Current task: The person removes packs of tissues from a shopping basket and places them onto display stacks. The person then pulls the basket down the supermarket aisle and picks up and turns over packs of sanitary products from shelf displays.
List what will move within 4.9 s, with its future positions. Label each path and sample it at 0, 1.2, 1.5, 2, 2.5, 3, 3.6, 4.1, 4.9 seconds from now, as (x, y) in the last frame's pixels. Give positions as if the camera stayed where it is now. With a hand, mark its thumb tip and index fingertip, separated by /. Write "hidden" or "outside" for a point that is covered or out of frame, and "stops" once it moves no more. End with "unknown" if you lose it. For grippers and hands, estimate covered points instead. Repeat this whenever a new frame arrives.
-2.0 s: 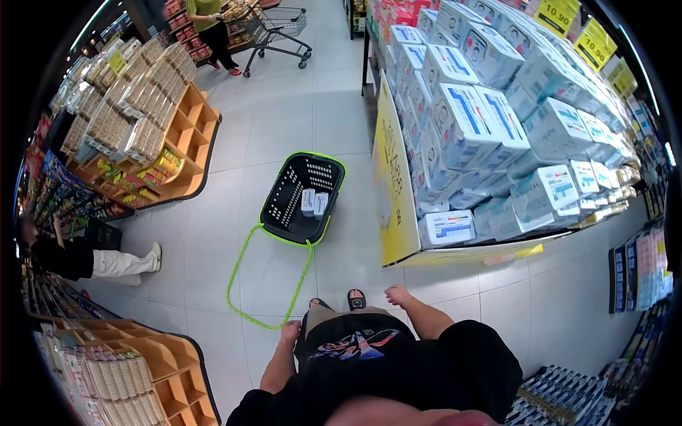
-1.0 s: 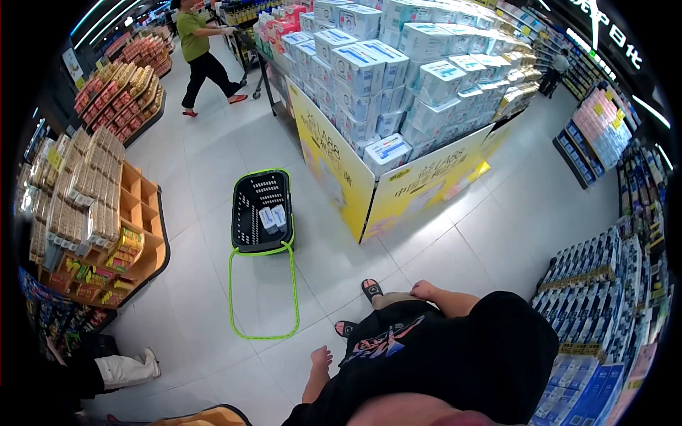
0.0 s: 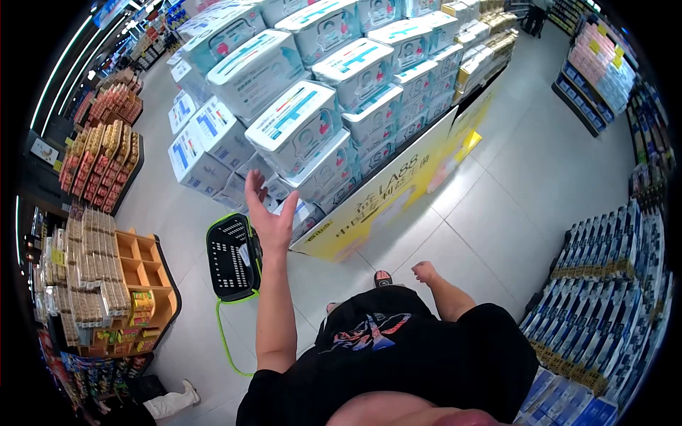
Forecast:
left hand: (295, 193)/(255, 172) (304, 166)/(256, 148) (296, 151)/(246, 133) (297, 151)/(251, 132) (302, 161)/(259, 146) (304, 146)/(266, 123) (320, 156)/(301, 133) (346, 130)/(334, 109) (457, 83)/(456, 69)
right hand: (411, 267)/(412, 269) (408, 265)/(409, 267) (409, 266)/(410, 268) (414, 269)/(413, 271) (415, 269)/(415, 271) (416, 269)/(416, 272) (414, 269)/(415, 270) (428, 266)/(428, 268) (457, 230)/(457, 233)

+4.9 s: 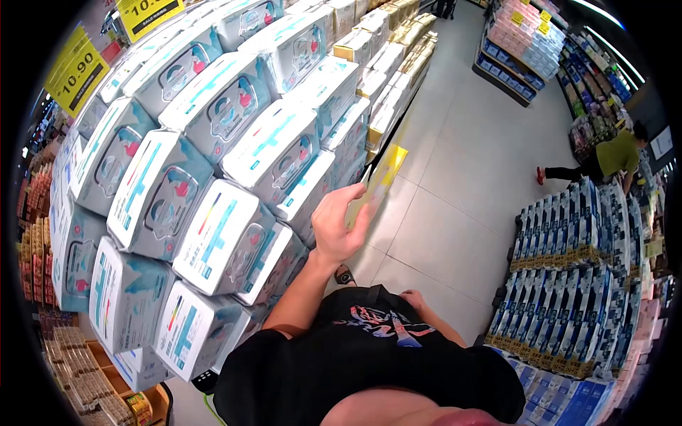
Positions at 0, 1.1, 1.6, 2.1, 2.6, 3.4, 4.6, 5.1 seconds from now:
white and gold sanitary pack: hidden (381, 29) (373, 44) (384, 14) (391, 36) (401, 67) hidden (415, 152)
white and gold sanitary pack: hidden (374, 26) (384, 33) (403, 9) (422, 29) (439, 55) (458, 194) (411, 177)
left hand: (364, 205)/(360, 187) (381, 45)/(376, 19) (369, 54)/(361, 28) (387, 17)/outside (384, 19)/(363, 10) (401, 56)/(377, 49) (454, 197)/(428, 194) (414, 191)/(395, 176)
right hand: (400, 292)/(401, 293) (381, 32)/(368, 11) (388, 41)/(375, 23) (407, 16)/outside (427, 23)/(400, 6) (443, 49)/(408, 30) (451, 189)/(430, 180) (390, 25)/(380, 4)

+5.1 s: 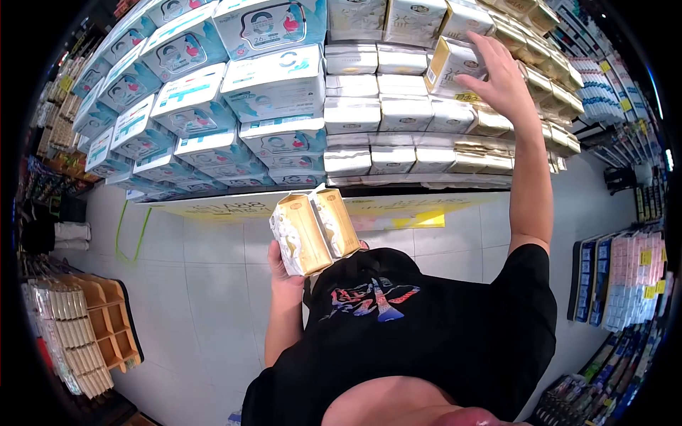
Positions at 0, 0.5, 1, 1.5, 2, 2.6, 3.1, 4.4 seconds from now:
white and gold sanitary pack: (337, 222) (343, 206) (355, 206) (367, 206) (352, 208) (363, 202) (363, 205) hidden
white and gold sanitary pack: (299, 232) (308, 222) (333, 218) (358, 213) (343, 218) (354, 211) (354, 213) hidden
white and gold sanitary pack: (453, 67) (455, 69) (371, 227) (364, 250) (350, 254) (355, 248) (355, 251) hidden
gold sanitary pack: (502, 72) (502, 72) (502, 72) (502, 72) (502, 72) (493, 74) (489, 72) (253, 306)
left hand: (271, 241)/(296, 215) (282, 232)/(303, 202) (354, 207)/(363, 193) (363, 220)/(374, 216) (335, 220)/(353, 216) (334, 210)/(369, 210) (337, 213)/(370, 214) (236, 291)/(246, 279)
right hand: (464, 70)/(473, 33) (463, 71)/(471, 45) (377, 223)/(361, 191) (392, 158)/(382, 109) (435, 39)/(440, 9) (509, 77)/(510, 52) (503, 84)/(503, 52) (226, 319)/(201, 294)

